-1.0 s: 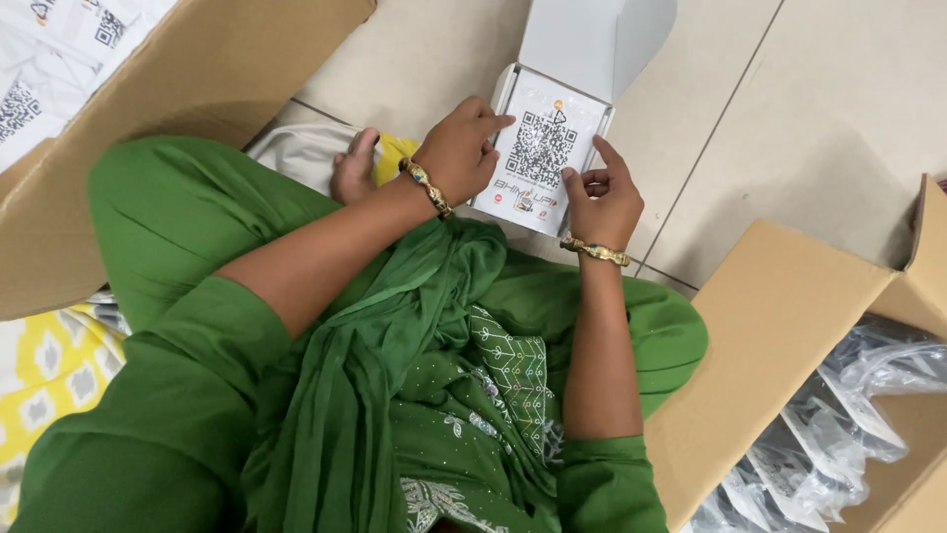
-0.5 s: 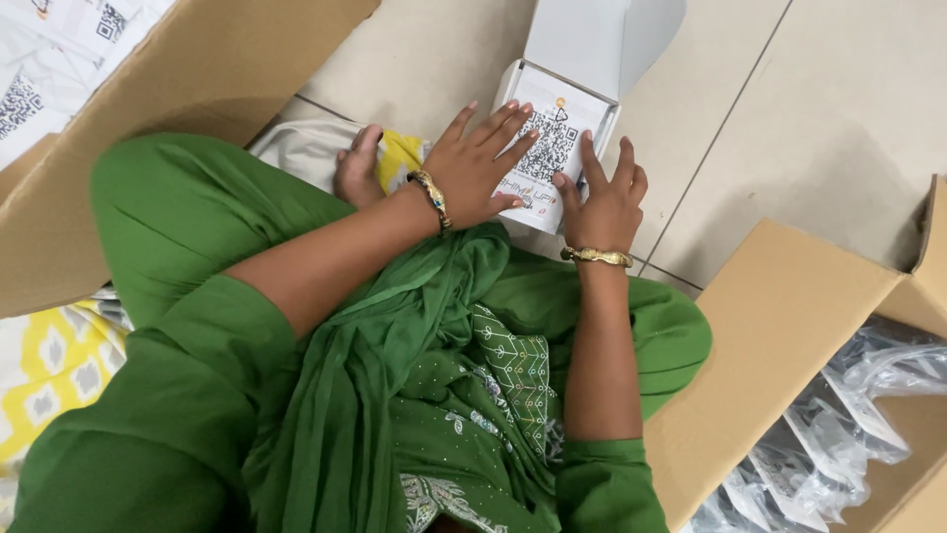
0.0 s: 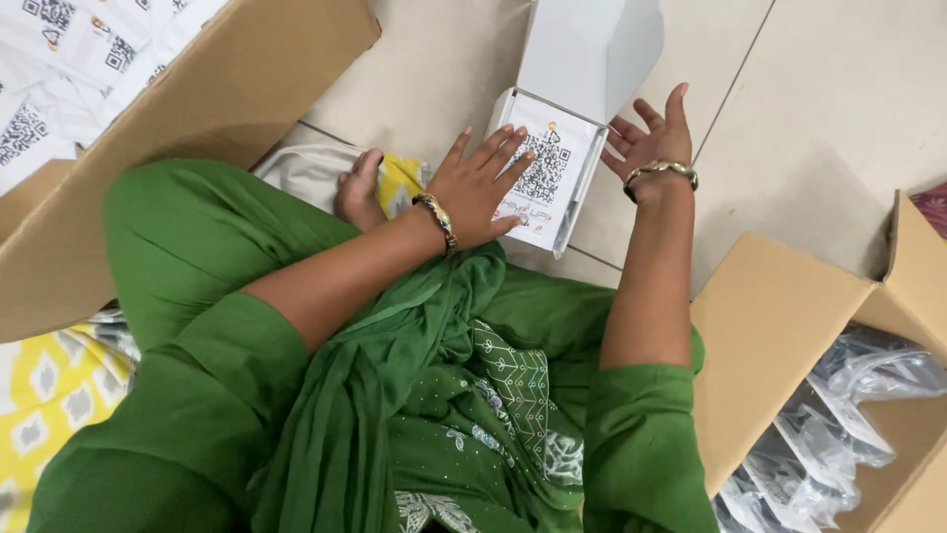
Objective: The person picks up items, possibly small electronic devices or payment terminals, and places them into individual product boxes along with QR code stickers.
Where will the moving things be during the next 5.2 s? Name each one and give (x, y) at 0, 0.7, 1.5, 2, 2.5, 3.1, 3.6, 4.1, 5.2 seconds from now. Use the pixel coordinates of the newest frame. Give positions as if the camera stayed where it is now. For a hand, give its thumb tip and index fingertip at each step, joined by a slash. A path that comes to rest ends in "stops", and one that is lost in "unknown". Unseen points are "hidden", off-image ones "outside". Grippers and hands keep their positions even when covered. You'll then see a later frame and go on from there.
white JioVoiceBox product box: (570, 126) (601, 125) (564, 148) (556, 157) (556, 148) (567, 159) (561, 162) (554, 174) (545, 205)
left hand: (516, 219)/(528, 150) (514, 226)/(525, 157) (488, 157)/(503, 54) (485, 173)/(509, 70) (494, 154)/(498, 73) (495, 167)/(506, 80) (489, 181)/(513, 83) (487, 186)/(519, 86) (491, 173)/(523, 141)
right hand: (681, 83)/(642, 99) (644, 127)/(649, 95) (594, 191)/(619, 149) (581, 203)/(599, 157) (536, 261)/(575, 218) (629, 198)/(738, 135) (591, 193)/(661, 129) (587, 202)/(655, 152) (617, 254)/(586, 195)

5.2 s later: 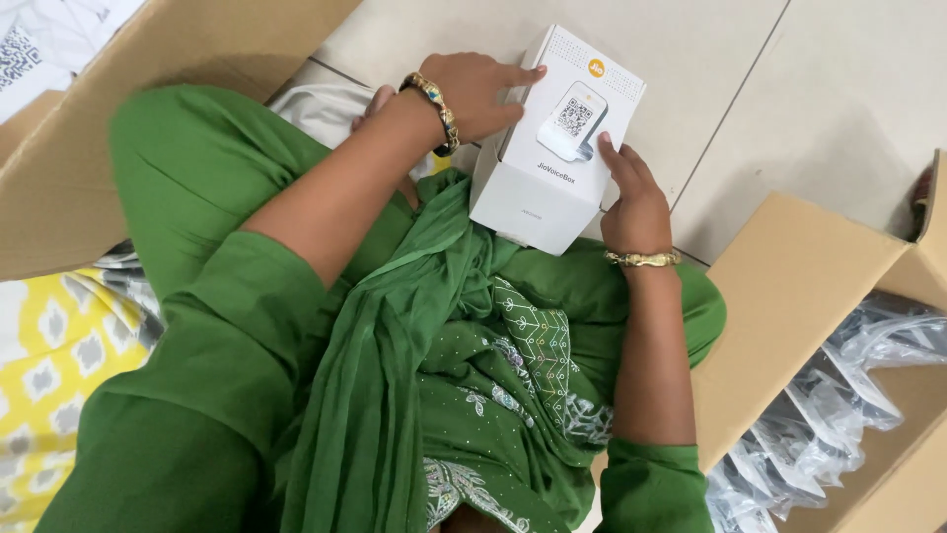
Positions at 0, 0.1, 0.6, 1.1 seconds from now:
white JioVoiceBox product box: (559, 144) (556, 132) (549, 81) (556, 66)
left hand: (503, 106)/(538, 70) (523, 133)/(540, 55) (509, 123)/(467, 116) (503, 141)/(470, 129)
right hand: (627, 197)/(603, 134) (619, 189)/(598, 122) (595, 137)/(611, 98) (553, 162)/(566, 128)

